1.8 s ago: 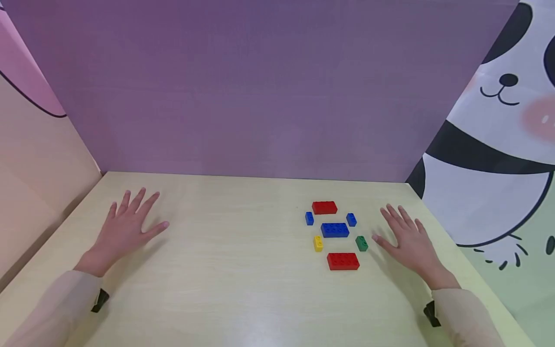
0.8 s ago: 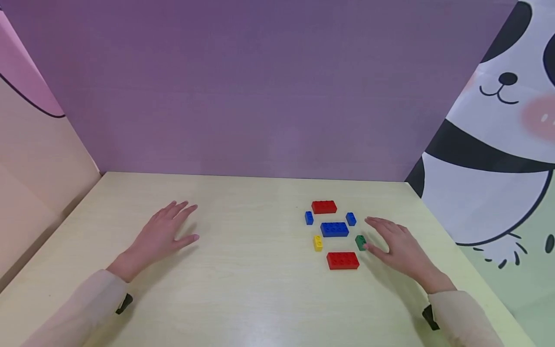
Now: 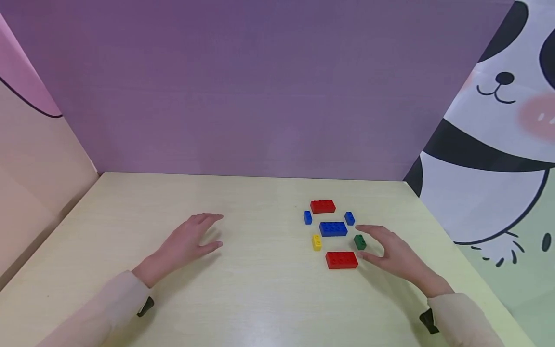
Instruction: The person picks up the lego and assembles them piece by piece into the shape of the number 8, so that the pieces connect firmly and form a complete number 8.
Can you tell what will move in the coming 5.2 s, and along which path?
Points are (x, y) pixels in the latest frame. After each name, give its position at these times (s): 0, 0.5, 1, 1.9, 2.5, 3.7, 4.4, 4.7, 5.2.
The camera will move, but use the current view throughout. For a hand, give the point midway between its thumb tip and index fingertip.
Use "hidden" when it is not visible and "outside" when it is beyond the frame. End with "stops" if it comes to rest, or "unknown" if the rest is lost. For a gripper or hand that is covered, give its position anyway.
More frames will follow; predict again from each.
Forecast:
left hand: (235, 228) (252, 231) (275, 237) (308, 237) (321, 229) (328, 239) (328, 240) (329, 239) (334, 239)
right hand: (365, 240) (361, 242) (358, 246) (357, 255) stops

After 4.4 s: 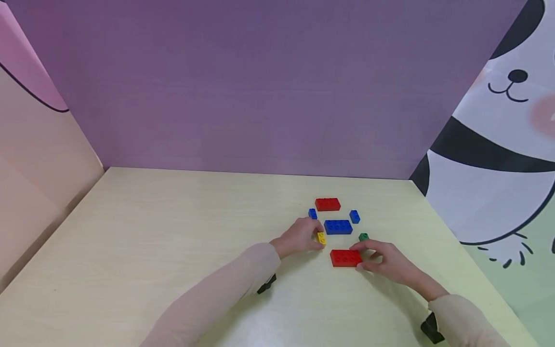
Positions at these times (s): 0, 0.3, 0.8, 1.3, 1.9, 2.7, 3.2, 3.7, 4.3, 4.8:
small yellow lego brick: (322, 238) (323, 236) (328, 237) (335, 245) (339, 253) stops
left hand: (333, 238) (334, 237) (339, 237) (345, 245) (349, 253) stops

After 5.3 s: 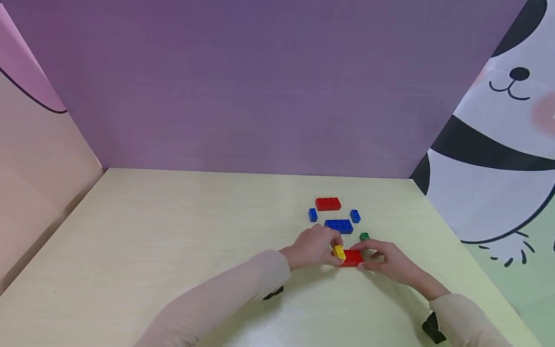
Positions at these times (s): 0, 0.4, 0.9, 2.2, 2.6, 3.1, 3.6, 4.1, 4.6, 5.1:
small green lego brick: (364, 236) (364, 236) (364, 236) (364, 236) (365, 240) (366, 239) (366, 240) (366, 241) (363, 241) (361, 248)
right hand: (362, 255) (362, 254) (362, 254) (372, 234) (373, 234) (372, 237) (373, 237) (373, 237) (370, 238) (367, 245)

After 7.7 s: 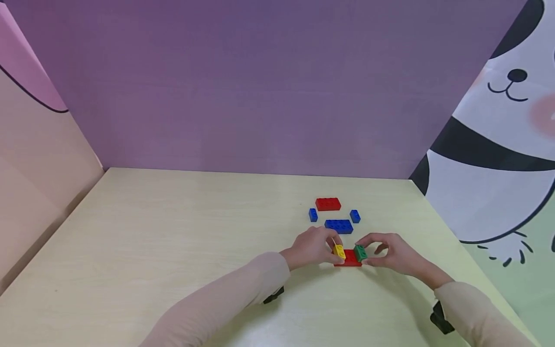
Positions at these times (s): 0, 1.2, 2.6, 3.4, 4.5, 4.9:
left hand: (351, 252) (350, 252) (350, 252) (350, 252) (347, 253) (344, 242)

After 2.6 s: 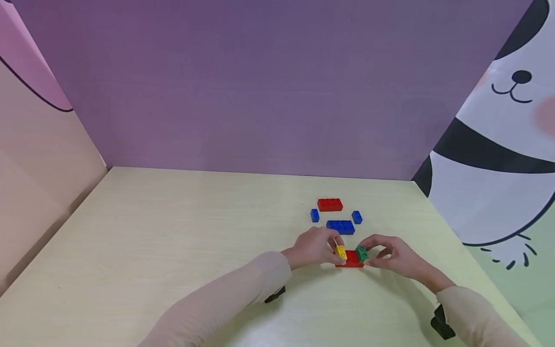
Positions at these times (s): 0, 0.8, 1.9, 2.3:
left hand: (352, 253) (351, 252) (349, 254) (345, 243)

